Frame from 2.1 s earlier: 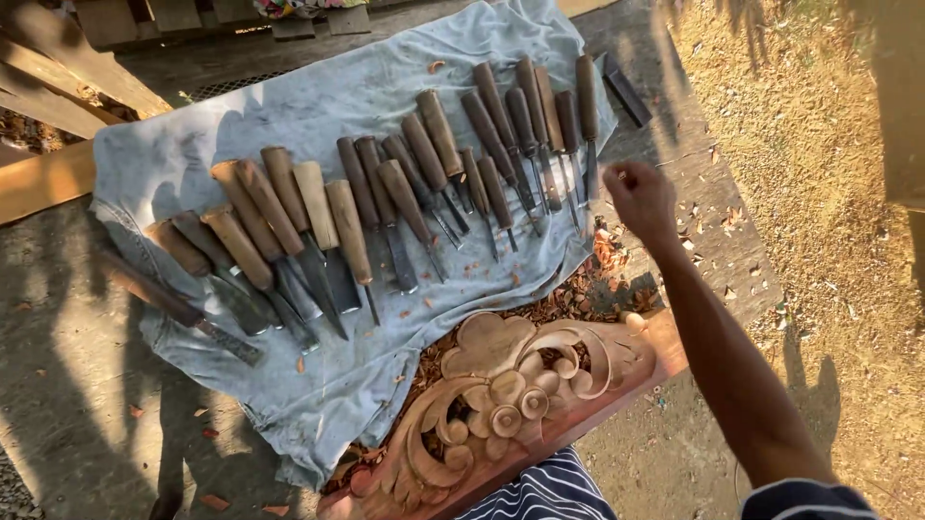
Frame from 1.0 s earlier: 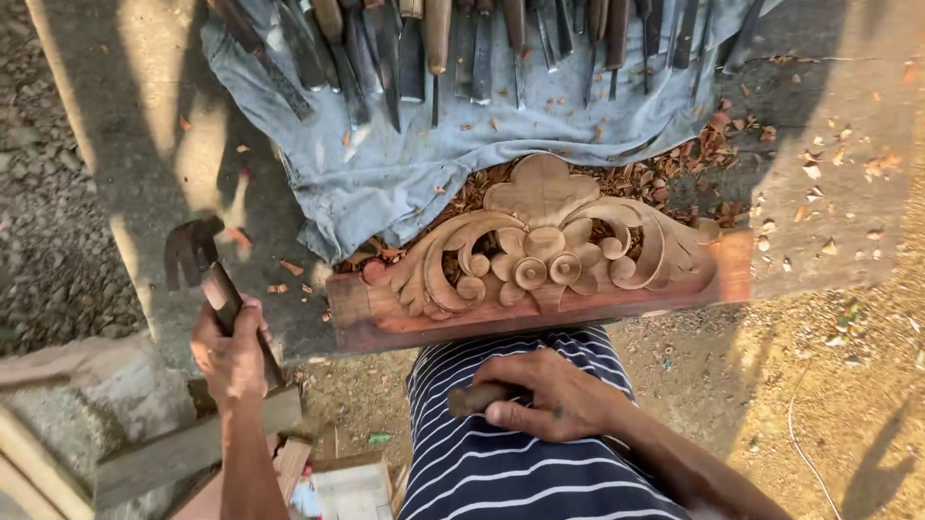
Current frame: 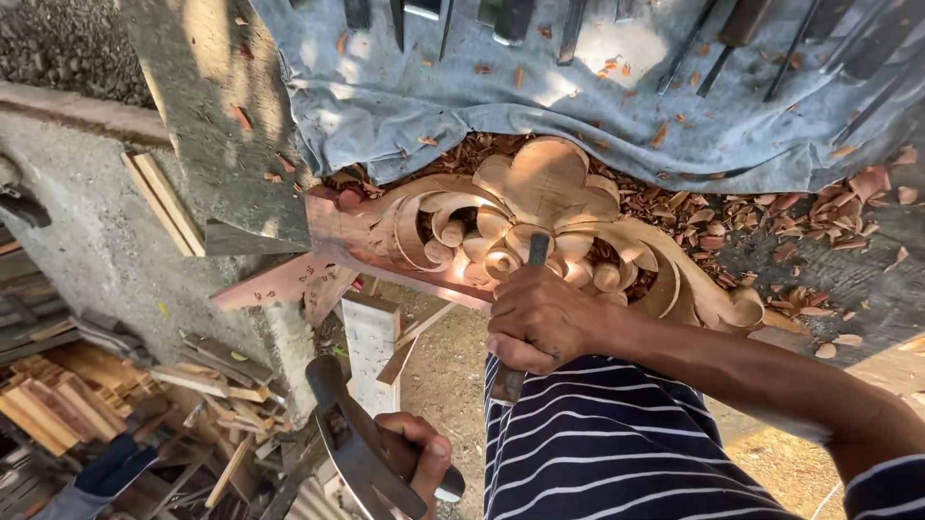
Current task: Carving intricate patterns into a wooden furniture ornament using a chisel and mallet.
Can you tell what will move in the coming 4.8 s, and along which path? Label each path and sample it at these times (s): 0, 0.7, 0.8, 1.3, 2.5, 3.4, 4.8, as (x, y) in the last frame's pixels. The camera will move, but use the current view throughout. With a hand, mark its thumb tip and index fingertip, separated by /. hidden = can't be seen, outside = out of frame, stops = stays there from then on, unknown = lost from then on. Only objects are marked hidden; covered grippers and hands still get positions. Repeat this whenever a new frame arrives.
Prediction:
claw hammer with wooden handle: (369, 451) (405, 449) (372, 484) (464, 458) (447, 413) (476, 390) (474, 448)
wide gouge with short dark handle: (522, 321) (530, 314) (530, 313) (533, 306) (538, 312) (563, 333) (518, 328)
left hand: (444, 438)/(427, 446) (482, 445)/(450, 442) (475, 466)/(441, 459) (506, 417)/(488, 419) (474, 495)/(456, 504) (493, 410)/(480, 396) (491, 413)/(472, 415)
right hand: (496, 341)/(527, 337) (506, 332)/(533, 331) (504, 324)/(531, 329) (508, 301)/(545, 314) (508, 327)/(530, 329) (534, 331)/(560, 339) (494, 311)/(532, 309)

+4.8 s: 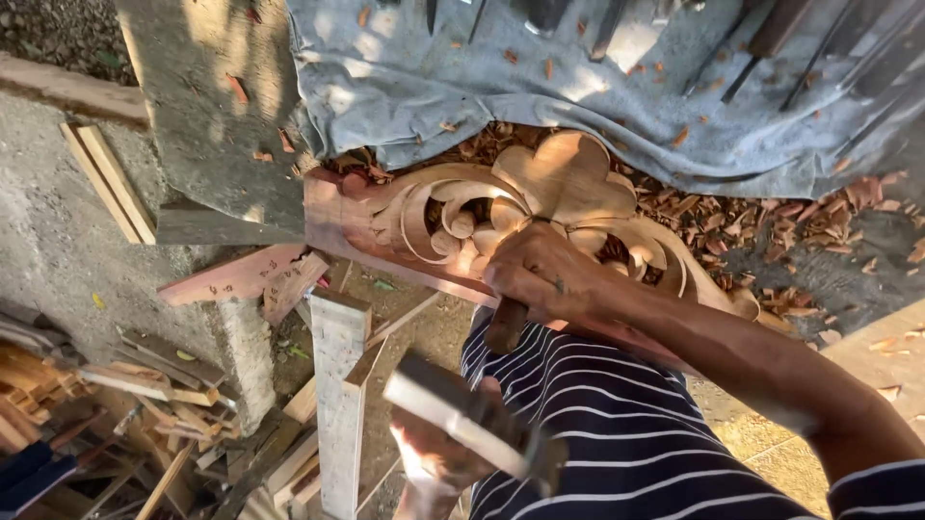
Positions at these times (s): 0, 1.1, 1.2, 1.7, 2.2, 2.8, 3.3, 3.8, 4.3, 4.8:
claw hammer with wooden handle: (470, 426) (246, 142) (221, 111) (205, 75) (220, 83) (216, 105) (217, 104) (227, 110) (264, 150) (264, 150)
wide gouge with short dark handle: (517, 300) (819, 343) (786, 327) (824, 261) (860, 72) (848, 75) stops
narrow gouge with brown handle: hidden hidden hidden outside outside outside outside (763, 258) (449, 388) (454, 422)
left hand: (486, 392)/(468, 394) (283, 182)/(249, 172) (259, 152)/(228, 148) (242, 118)/(199, 105) (248, 123)/(212, 113) (244, 143)/(203, 119) (243, 141)/(199, 125) (250, 154)/(189, 105) (484, 416)/(481, 385) (492, 447)/(479, 410)
right hand: (495, 286)/(528, 289) (849, 334)/(801, 326) (800, 331)/(764, 331) (817, 256)/(812, 248) (856, 46)/(888, 56) outside (710, 56)/(736, 37) (730, 291)/(740, 251) (449, 396)/(481, 374) (470, 453)/(469, 404)

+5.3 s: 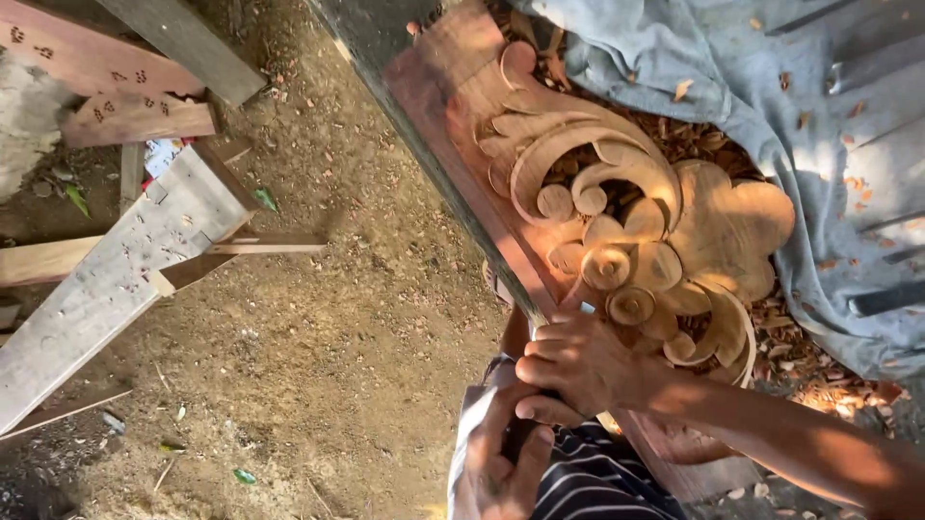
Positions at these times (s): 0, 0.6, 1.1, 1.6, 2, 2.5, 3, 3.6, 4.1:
wide gouge with short dark handle: outside outside outside (671, 340) (619, 358) (630, 338) (628, 337) (629, 335) (640, 334)
narrow gouge with brown handle: (546, 387) outside (890, 153) hidden hidden hidden hidden hidden hidden
left hand: (541, 436)/(538, 389) (425, 356)/(422, 324) (508, 359)/(503, 329) (674, 406)/(653, 304) (551, 387)/(560, 356) (600, 361)/(604, 344) (590, 354)/(593, 340) (598, 354)/(597, 345) (601, 350)/(601, 342)
right hand: (519, 418)/(550, 380) (924, 211)/outside (921, 253)/outside (683, 378)/(676, 326) (577, 368)/(579, 355) (574, 357)/(593, 335) (589, 362)/(595, 332) (587, 346)/(593, 333) (597, 344)/(601, 331)

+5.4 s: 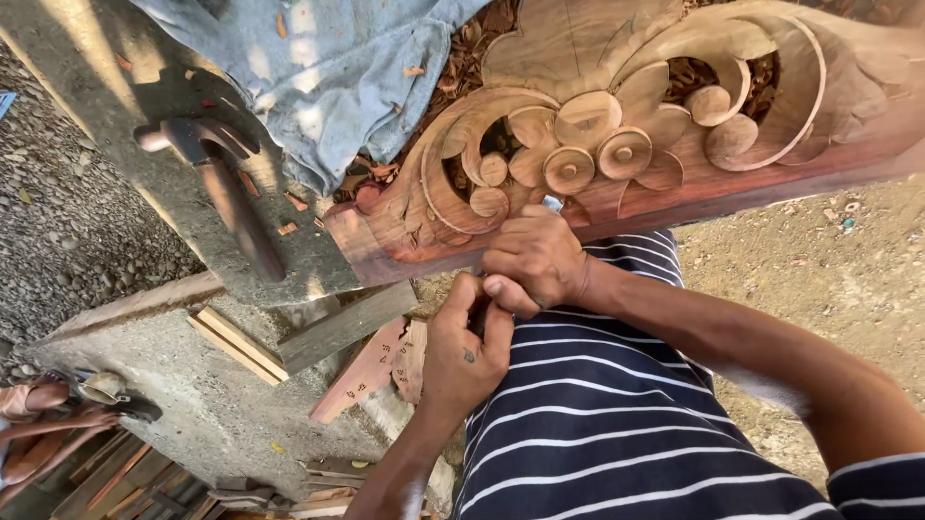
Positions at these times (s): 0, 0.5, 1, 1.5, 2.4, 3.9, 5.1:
wide gouge with short dark handle: (513, 263) (507, 265) (524, 314) (532, 340) (511, 351) (469, 294) (478, 280)
left hand: (502, 300)/(491, 309) (493, 304)/(491, 301) (498, 343)/(495, 332) (514, 387)/(513, 344) (529, 393)/(526, 379) (451, 321)/(462, 313) (459, 309)/(464, 296)
right hand: (489, 286)/(506, 272) (485, 299)/(503, 277) (503, 329)/(527, 319) (528, 314)/(527, 266) (491, 402)/(492, 368) (463, 363)/(435, 287) (462, 332)/(453, 280)

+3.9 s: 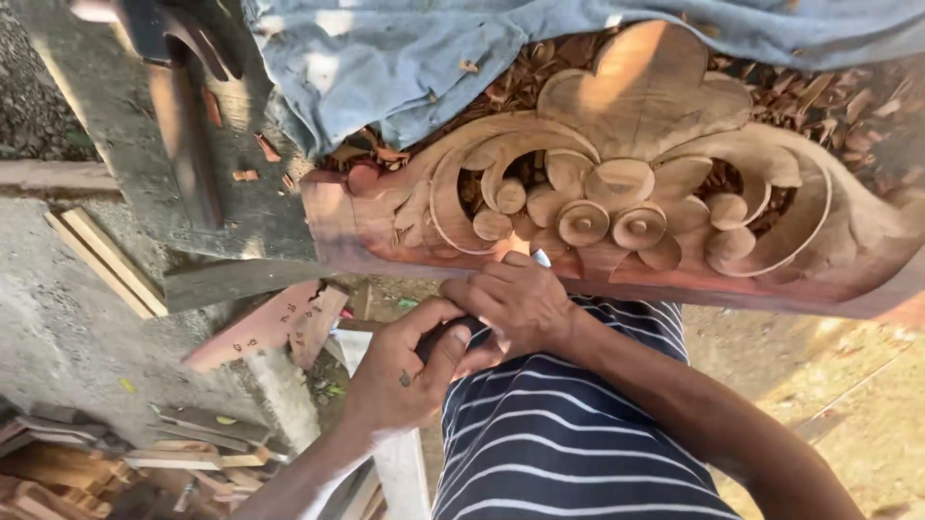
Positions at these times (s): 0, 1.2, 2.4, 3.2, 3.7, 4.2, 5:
wide gouge with short dark handle: (484, 306) (497, 294) (500, 295) (531, 358) (618, 446) (615, 441) outside
left hand: (463, 332)/(471, 323) (478, 323)/(482, 309) (483, 322)/(485, 310) (503, 384)/(508, 356) (571, 371)/(578, 325) (592, 374)/(600, 326) (418, 320)/(411, 271)
right hand: (453, 373)/(447, 288) (457, 340)/(468, 286) (472, 389)/(474, 286) (497, 417)/(508, 342) (605, 418)/(614, 408) (620, 413)/(617, 406) outside

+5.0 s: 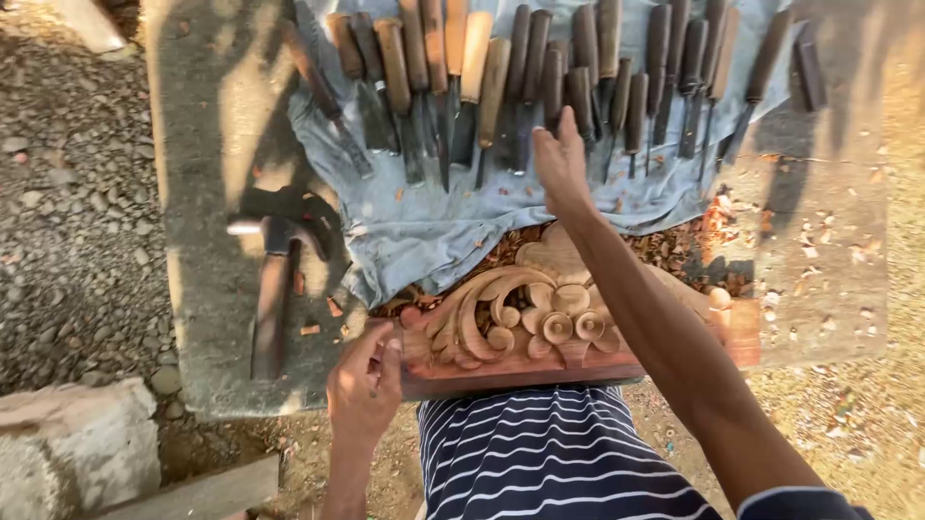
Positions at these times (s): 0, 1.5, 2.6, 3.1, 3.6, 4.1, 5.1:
narrow gouge with brown handle: (559, 87) (552, 406) (555, 365) (558, 362) (559, 358) (549, 360) (557, 360)
left hand: (397, 340)/(389, 319) (552, 436)/(527, 425) (547, 403)/(543, 394) (547, 403)/(544, 394) (549, 398)/(548, 394) (533, 409)/(522, 398) (536, 396)/(527, 391)
right hand: (538, 129)/(563, 109) (538, 449)/(530, 418) (528, 415)/(527, 397) (524, 411)/(525, 398) (522, 411)/(525, 398) (505, 403)/(515, 391) (511, 399)/(514, 393)

